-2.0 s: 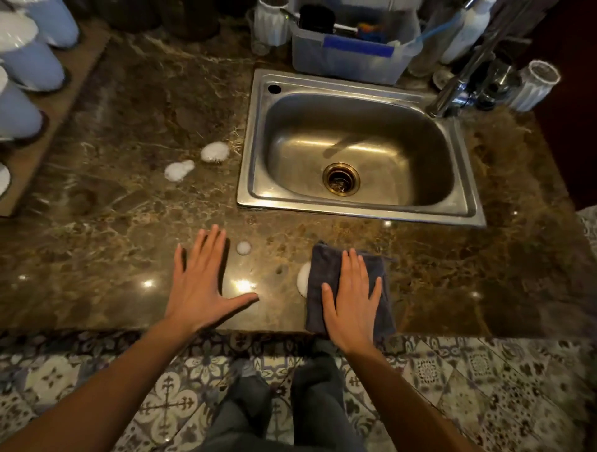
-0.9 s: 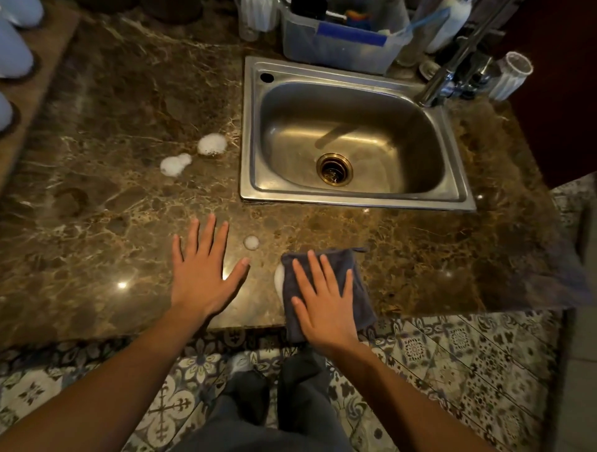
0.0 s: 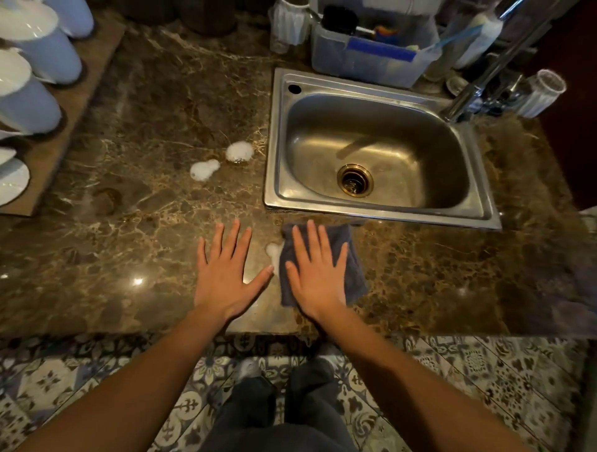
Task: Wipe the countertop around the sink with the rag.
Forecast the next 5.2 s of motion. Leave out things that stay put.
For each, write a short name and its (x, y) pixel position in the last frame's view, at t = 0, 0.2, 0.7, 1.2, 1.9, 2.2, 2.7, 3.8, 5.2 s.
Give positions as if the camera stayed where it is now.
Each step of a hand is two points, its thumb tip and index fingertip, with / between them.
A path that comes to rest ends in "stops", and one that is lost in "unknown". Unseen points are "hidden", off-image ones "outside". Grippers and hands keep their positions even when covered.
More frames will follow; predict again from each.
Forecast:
dark blue-gray rag: (322, 265) (320, 304) (304, 245) (283, 251) (305, 243) (269, 267) (353, 284) (393, 221) (423, 223)
left hand: (271, 265)/(248, 228) (259, 255)/(245, 225) (236, 258)/(230, 230) (231, 254)/(220, 226) (231, 253)/(212, 222) (228, 252)/(203, 222) (257, 228)/(245, 200) (270, 229)/(250, 199) (267, 227)/(249, 197)
right hand: (290, 260)/(298, 227) (281, 310)/(292, 269) (285, 223)/(310, 201) (252, 265)/(247, 232) (277, 222)/(290, 194) (233, 274)/(230, 242) (330, 269)/(338, 245) (363, 219)/(362, 202) (398, 217)/(396, 203)

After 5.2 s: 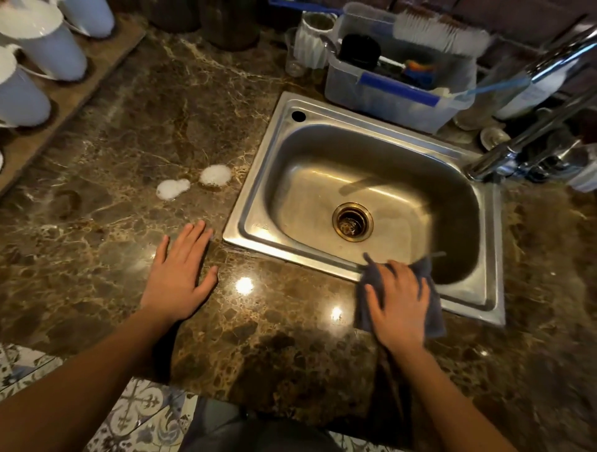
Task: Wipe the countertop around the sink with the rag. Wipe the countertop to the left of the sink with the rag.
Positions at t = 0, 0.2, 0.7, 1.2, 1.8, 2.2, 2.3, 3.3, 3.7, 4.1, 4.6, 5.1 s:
dark blue-gray rag: (399, 298) (434, 310) (287, 258) (321, 273) (476, 324) (394, 355) (352, 356) (176, 243) (158, 251) (161, 266) (152, 274) (140, 290)
left hand: (216, 266)/(209, 228) (216, 266)/(209, 228) (215, 265)/(209, 229) (215, 266)/(211, 228) (215, 267)/(210, 230) (218, 266)/(208, 227) (215, 265)/(209, 227) (122, 261)/(121, 224) (159, 225)/(163, 199) (208, 266)/(191, 229) (199, 269)/(179, 235) (191, 290)/(170, 256)
right hand: (371, 285)/(377, 266) (411, 290)/(417, 284) (253, 251)/(258, 237) (290, 266)/(295, 246) (456, 302)/(467, 289) (363, 338)/(384, 308) (315, 343)/(339, 306) (134, 238)/(154, 206) (183, 284)/(188, 245) (230, 295)/(235, 256) (213, 221)/(229, 185) (211, 227)/(225, 189)

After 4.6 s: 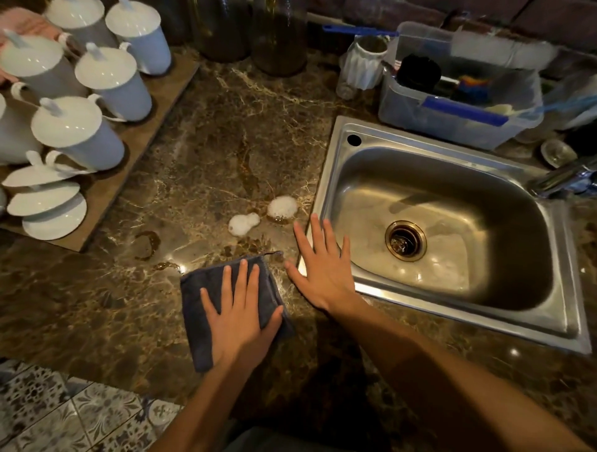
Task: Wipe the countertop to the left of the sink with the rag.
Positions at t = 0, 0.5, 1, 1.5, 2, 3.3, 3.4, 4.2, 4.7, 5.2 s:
dark blue-gray rag: (233, 311) (226, 329) (231, 292) (272, 198) (239, 248) (285, 166) (280, 178) (223, 207) (236, 133) (217, 242)
left hand: (278, 305)/(252, 269) (275, 328)/(246, 291) (276, 284)/(244, 252) (308, 212)/(303, 178) (270, 250)/(268, 225) (305, 184)/(322, 166) (299, 197)/(317, 178) (253, 197)/(248, 179) (264, 132)/(261, 112) (247, 247)/(251, 224)
right hand: (289, 257)/(300, 219) (285, 262)/(296, 223) (291, 283)/(305, 240) (290, 282)/(307, 240) (293, 283)/(306, 239) (288, 231)/(310, 197) (289, 232)/(311, 199) (291, 242)/(318, 213) (292, 242)/(319, 216) (286, 243)/(318, 211)

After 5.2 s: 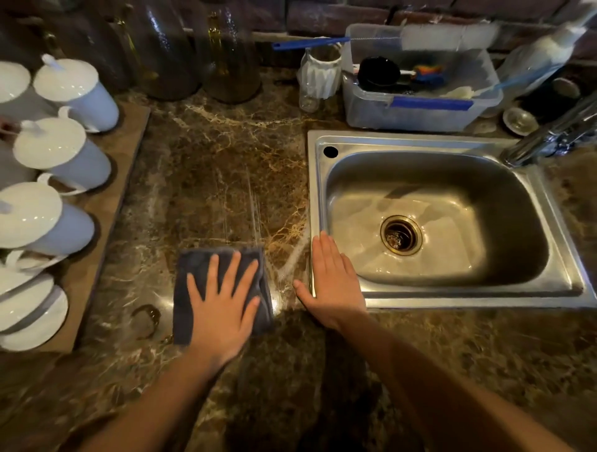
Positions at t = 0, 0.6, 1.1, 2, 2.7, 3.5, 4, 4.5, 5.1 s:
dark blue-gray rag: (222, 295) (245, 219) (265, 180) (233, 330) (224, 178) (262, 309) (282, 389) (283, 369) (241, 229)
left hand: (255, 292)/(251, 266) (269, 210)/(265, 188) (290, 183)/(297, 163) (263, 325)/(257, 293) (261, 170)/(254, 151) (302, 322)/(305, 288) (308, 432)/(321, 394) (171, 358)/(158, 323) (167, 334)/(151, 305)
right hand: (293, 278)/(316, 235) (321, 319)/(323, 271) (323, 316)/(322, 271) (321, 289)/(321, 256) (317, 287)/(319, 253) (323, 284)/(321, 254) (286, 375)/(268, 356) (257, 400)/(227, 367) (208, 231)/(202, 205)

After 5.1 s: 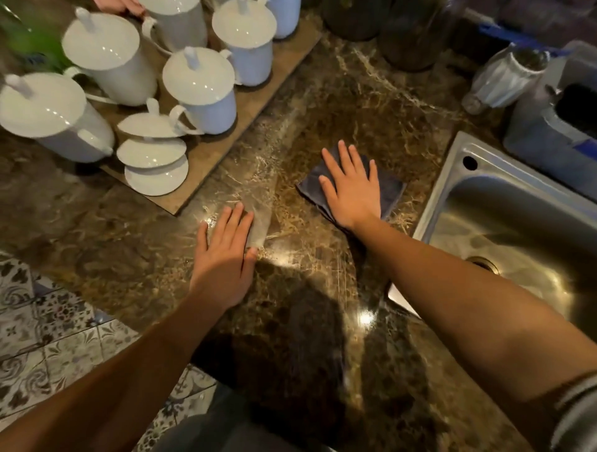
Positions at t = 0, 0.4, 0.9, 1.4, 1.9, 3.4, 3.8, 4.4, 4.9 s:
dark blue-gray rag: (351, 190) (327, 309) (365, 406) (314, 214) (294, 198) (296, 169) (240, 283) (411, 369) (415, 306)
left hand: (251, 245)/(247, 214) (252, 243)/(241, 210) (238, 253)/(225, 229) (232, 248)/(209, 224) (237, 249)/(210, 226) (231, 249)/(209, 220) (181, 279)/(170, 248) (335, 314)/(337, 270) (378, 243)/(384, 209)
right hand: (323, 177)/(328, 150) (292, 325)/(287, 276) (322, 419)/(327, 360) (282, 203)/(294, 173) (265, 190)/(269, 158) (264, 159)/(281, 130) (200, 296)/(200, 255) (386, 350)/(400, 319) (400, 276)/(419, 257)

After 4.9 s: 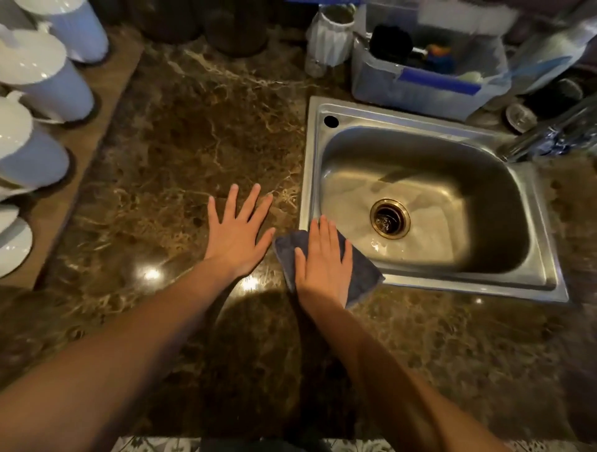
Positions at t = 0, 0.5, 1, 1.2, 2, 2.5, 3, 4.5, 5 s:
dark blue-gray rag: (326, 267) (306, 166) (304, 170) (309, 227) (431, 295) (536, 295) (435, 315) (419, 399) (515, 369)
left hand: (272, 225)/(267, 191) (270, 210)/(263, 182) (269, 210)/(264, 183) (266, 209)/(265, 182) (344, 266)/(329, 240) (343, 264)/(330, 237) (343, 262)/(331, 235) (333, 353)/(338, 313) (378, 349)/(376, 307)
right hand: (300, 246)/(315, 222) (301, 144)/(319, 120) (295, 151)/(310, 131) (291, 203)/(309, 178) (404, 293)/(397, 265) (514, 276)/(506, 261) (405, 305)/(416, 275) (389, 388)/(405, 350) (492, 340)/(510, 318)

